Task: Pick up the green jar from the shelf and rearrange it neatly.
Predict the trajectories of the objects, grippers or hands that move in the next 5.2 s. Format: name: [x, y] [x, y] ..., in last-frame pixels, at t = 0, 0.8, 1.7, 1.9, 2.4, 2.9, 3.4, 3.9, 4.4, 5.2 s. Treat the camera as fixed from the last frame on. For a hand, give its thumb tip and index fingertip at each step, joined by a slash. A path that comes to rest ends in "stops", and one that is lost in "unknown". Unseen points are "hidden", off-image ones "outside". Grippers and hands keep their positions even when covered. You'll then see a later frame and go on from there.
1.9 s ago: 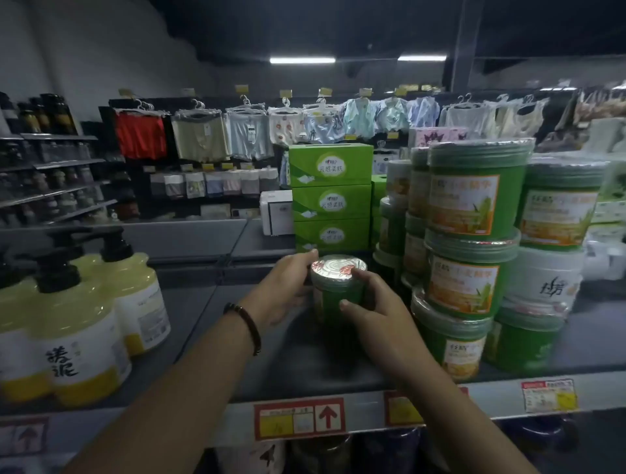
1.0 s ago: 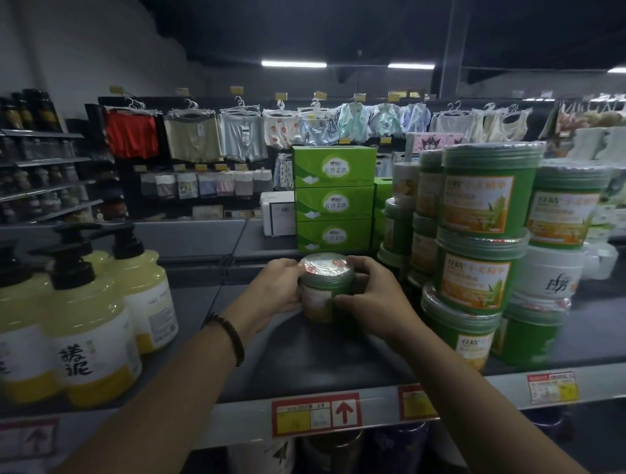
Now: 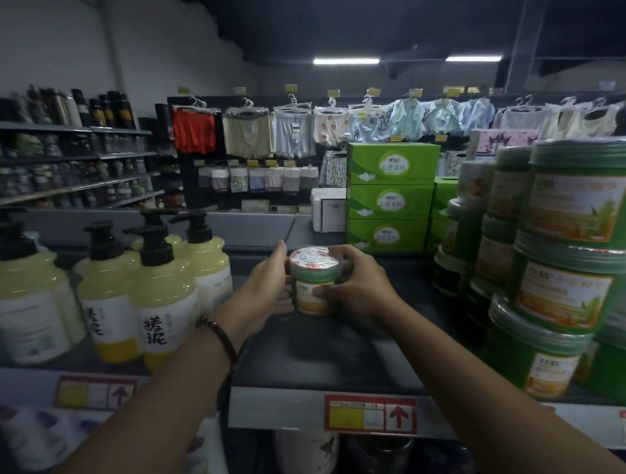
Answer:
green jar with orange label: [315, 281] [288, 277] [292, 281] stops
green jar with orange label: [581, 195] [581, 195] [581, 195] [581, 195] [581, 195] [586, 188] [581, 175] [481, 164] [367, 178] [294, 211]
left hand: [284, 244]/[307, 264] [252, 237]/[285, 259] [409, 222]/[414, 221] [455, 220]/[456, 212] [539, 187]/[531, 178] [561, 202]/[547, 180] [561, 189]/[541, 160] [472, 180]/[440, 144] [360, 196]/[336, 158] [282, 228]/[276, 193]
right hand: [314, 296]/[329, 254] [287, 289]/[303, 248] [425, 223]/[434, 191] [520, 214]/[534, 171] [602, 205]/outside [593, 208]/outside [591, 194]/outside [490, 183]/[516, 151] [373, 198]/[403, 161] [300, 231]/[309, 201]

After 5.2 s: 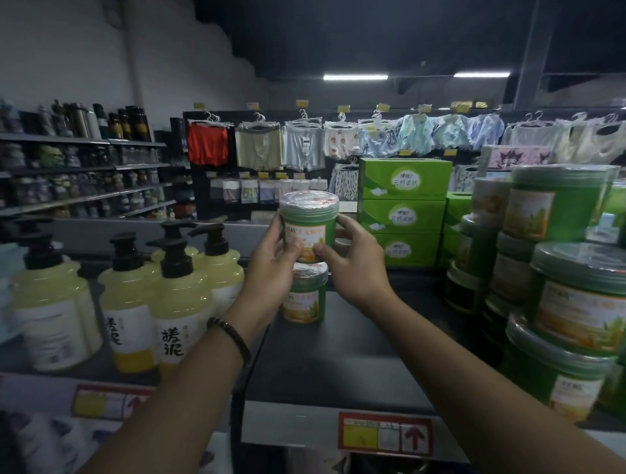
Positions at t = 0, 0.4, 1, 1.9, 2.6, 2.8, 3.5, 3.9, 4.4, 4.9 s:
green jar with orange label: [309, 226] [304, 240] stops
green jar with orange label: [581, 298] [581, 298] [581, 298] [581, 298] [581, 298] [581, 298] [595, 296] [594, 291] [506, 271] [414, 270]
left hand: [296, 242]/[291, 207] [293, 252]/[284, 223] [293, 250]/[287, 226] [360, 258]/[323, 232] [517, 274]/[490, 234] [566, 279]/[529, 239] [575, 299]/[536, 243] [575, 292]/[533, 232] [490, 275]/[467, 230] [407, 281]/[383, 236]
right hand: [315, 246]/[323, 216] [307, 256]/[316, 230] [309, 268]/[321, 229] [369, 237]/[380, 215] [577, 256]/[601, 232] outside [616, 311]/outside [615, 307]/outside [523, 288]/[574, 222] [429, 289]/[452, 232]

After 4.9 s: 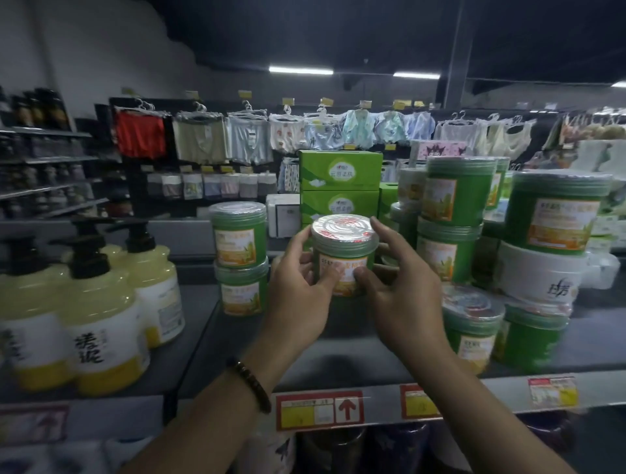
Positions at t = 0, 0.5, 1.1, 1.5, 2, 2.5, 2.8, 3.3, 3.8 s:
green jar with orange label: [343, 254] [308, 274] [295, 282] [293, 279] [293, 278] [295, 283] stops
left hand: [337, 265]/[314, 224] [295, 301]/[281, 249] [295, 302]/[277, 274] [302, 310]/[282, 268] [306, 300]/[271, 262] [366, 294]/[348, 267] [430, 297]/[418, 278] [510, 335]/[457, 285] [489, 328]/[454, 285]
right hand: [357, 271]/[374, 217] [324, 282]/[325, 249] [312, 293]/[315, 266] [310, 290]/[312, 265] [305, 285]/[312, 256] [368, 263]/[374, 248] [428, 276]/[431, 260] [505, 300]/[511, 290] [503, 336]/[504, 311]

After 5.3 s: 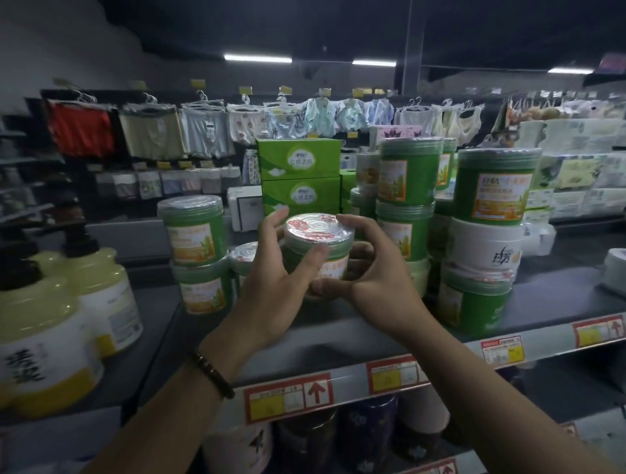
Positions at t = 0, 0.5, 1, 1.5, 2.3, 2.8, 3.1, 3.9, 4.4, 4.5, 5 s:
green jar with orange label: [317, 254] [285, 235] [262, 227] [252, 225] stops
left hand: [322, 241]/[292, 205] [263, 272]/[253, 233] [262, 271]/[243, 227] [262, 275]/[236, 229] [267, 275]/[235, 231] [253, 266]/[239, 233] [292, 255]/[282, 224] [419, 195]/[376, 169] [421, 164]/[384, 157] [427, 166]/[385, 158] [429, 165]/[385, 158]
right hand: [317, 287]/[337, 223] [275, 261]/[302, 203] [254, 245]/[278, 196] [245, 242]/[267, 191] [242, 243]/[266, 188] [284, 224]/[292, 193] [320, 221]/[327, 187] [409, 195]/[438, 167] [421, 174]/[432, 165] [426, 174]/[433, 166] [425, 181]/[428, 169]

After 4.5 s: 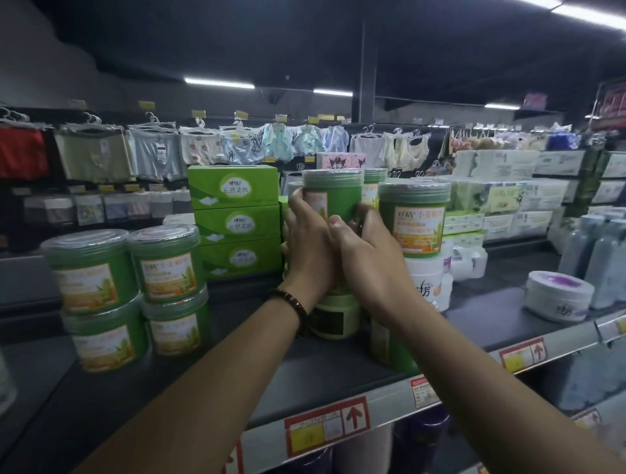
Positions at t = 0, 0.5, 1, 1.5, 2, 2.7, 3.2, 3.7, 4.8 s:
green jar with orange label: [332, 201] [331, 201] [322, 194] [283, 197] [203, 226] [99, 290] [75, 330] [67, 355] [68, 367]
left hand: [336, 202]/[308, 190] [339, 200]/[310, 189] [347, 202]/[299, 176] [296, 212]/[259, 183] [209, 248]/[174, 205] [125, 320]/[73, 261] [103, 365]/[59, 308] [94, 395]/[53, 347] [85, 412]/[22, 345]
right hand: [334, 210]/[352, 199] [340, 216]/[347, 202] [332, 216]/[345, 191] [290, 202]/[305, 185] [191, 235]/[216, 199] [87, 314]/[130, 257] [59, 366]/[101, 297] [43, 403]/[88, 322] [30, 416]/[98, 332]

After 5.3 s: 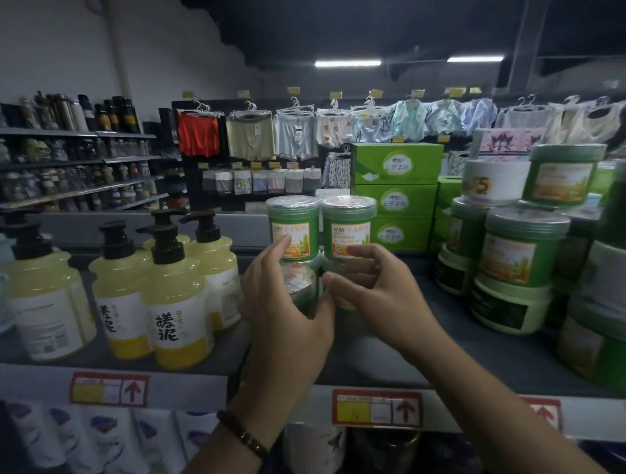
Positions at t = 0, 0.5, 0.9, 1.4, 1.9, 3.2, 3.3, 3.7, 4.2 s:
green jar with orange label: [614, 207] [614, 207] [614, 207] [614, 207] outside [581, 178] [560, 180] [476, 206] [422, 242]
left hand: [326, 283]/[289, 239] [431, 277]/[410, 230] [563, 273]/[529, 224] outside/[624, 184] outside/[617, 169] outside/[585, 145] [602, 212]/[558, 151] [507, 239]/[468, 183] [447, 269]/[419, 224]
right hand: [324, 280]/[342, 254] [448, 248]/[454, 232] [576, 238]/[587, 221] outside outside outside outside [529, 231]/[544, 200] [456, 265]/[471, 237]

